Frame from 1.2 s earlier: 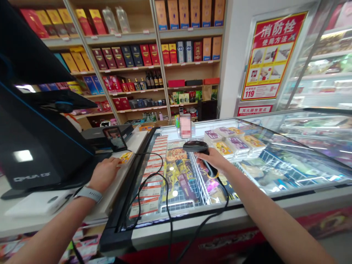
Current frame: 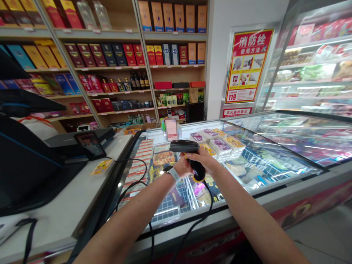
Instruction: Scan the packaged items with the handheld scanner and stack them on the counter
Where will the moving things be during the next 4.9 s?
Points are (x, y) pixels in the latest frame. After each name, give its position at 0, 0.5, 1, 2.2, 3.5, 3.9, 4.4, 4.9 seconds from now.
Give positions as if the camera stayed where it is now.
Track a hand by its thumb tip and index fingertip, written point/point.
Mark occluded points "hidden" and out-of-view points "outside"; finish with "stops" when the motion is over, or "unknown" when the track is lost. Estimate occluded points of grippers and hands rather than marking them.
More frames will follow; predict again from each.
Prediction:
black handheld barcode scanner: (188, 150) (188, 150) (188, 150) (183, 154) stops
clear pack with yellow label: (207, 149) (184, 154) (161, 159) (148, 155) (147, 154) (135, 149) (99, 167) (97, 167)
right hand: (186, 155)/(182, 156) (186, 155)/(186, 162) (186, 155)/(182, 156) (178, 159)/(185, 164) (178, 163)/(184, 168) stops

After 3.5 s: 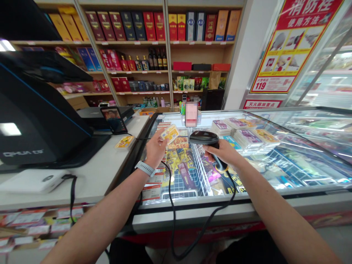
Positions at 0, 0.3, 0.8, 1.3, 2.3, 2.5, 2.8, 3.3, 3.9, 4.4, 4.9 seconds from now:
black handheld barcode scanner: (207, 142) (207, 142) (208, 142) (209, 141) (218, 135) (218, 135) (218, 135) (216, 135) (211, 137) stops
clear pack with yellow label: (170, 134) (160, 128) (126, 140) (123, 140) stops
clear pack with purple label: (221, 125) (221, 125) (221, 125) (221, 125) hidden hidden hidden (182, 141) (179, 135) stops
left hand: (167, 140)/(164, 130) (155, 133)/(155, 124) (123, 141)/(127, 136) (152, 143)/(151, 133) unknown
right hand: (203, 148)/(208, 154) (203, 148)/(208, 154) (204, 148)/(208, 154) (205, 147)/(208, 153) (214, 137)/(212, 144) (214, 138)/(213, 145) (214, 138)/(210, 142) (211, 139)/(209, 143) (206, 143)/(210, 150) (205, 144)/(209, 151) (204, 145)/(209, 153)

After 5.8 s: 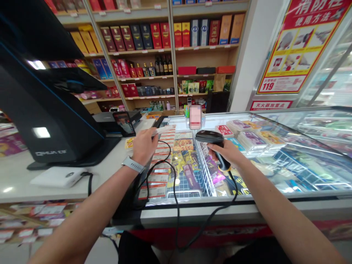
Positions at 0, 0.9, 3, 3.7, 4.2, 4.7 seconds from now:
clear pack with purple label: (163, 131) (133, 140) stops
clear pack with red label: (225, 131) (225, 131) hidden (185, 142) (185, 141) (183, 135)
left hand: (156, 136)/(156, 131) (140, 142)/(126, 134) unknown

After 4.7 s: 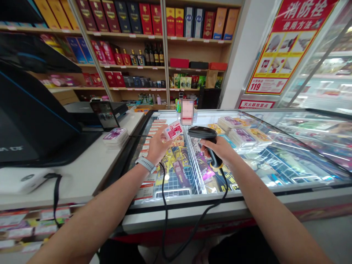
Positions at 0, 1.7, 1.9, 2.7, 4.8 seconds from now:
clear pack with red label: (174, 131) (168, 128) (158, 129) (116, 131) (115, 131)
left hand: (172, 141)/(168, 126) (166, 137)/(163, 123) unknown
right hand: (201, 141)/(204, 148) (200, 142)/(204, 148) (200, 142)/(203, 148) (200, 143)/(202, 148) (208, 138)/(206, 146)

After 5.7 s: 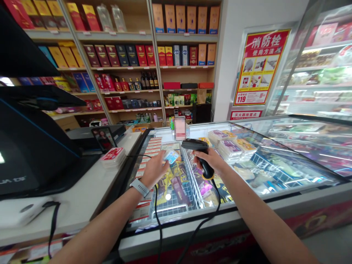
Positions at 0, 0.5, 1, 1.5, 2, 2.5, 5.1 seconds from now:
black handheld barcode scanner: (199, 148) (200, 149) (198, 148) (198, 149) (196, 149) (190, 152) (185, 164)
left hand: (167, 161)/(166, 153) (165, 162)/(163, 146) (166, 160)/(163, 148) stops
right hand: (195, 152)/(193, 156) (195, 153)/(194, 156) (332, 230)/(313, 184) outside outside (187, 159)/(191, 161) (194, 170)/(188, 162)

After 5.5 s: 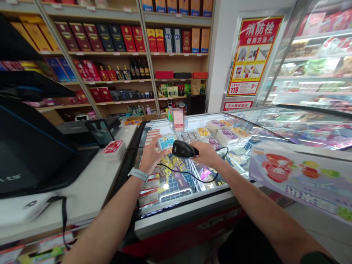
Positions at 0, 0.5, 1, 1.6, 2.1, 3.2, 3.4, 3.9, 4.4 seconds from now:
black handheld barcode scanner: (184, 150) (185, 142) (187, 143) (188, 150) (188, 155) stops
right hand: (191, 156)/(189, 150) (191, 151)/(188, 147) (191, 152)/(190, 146) (193, 160)/(193, 155) (196, 164)/(194, 158) stops

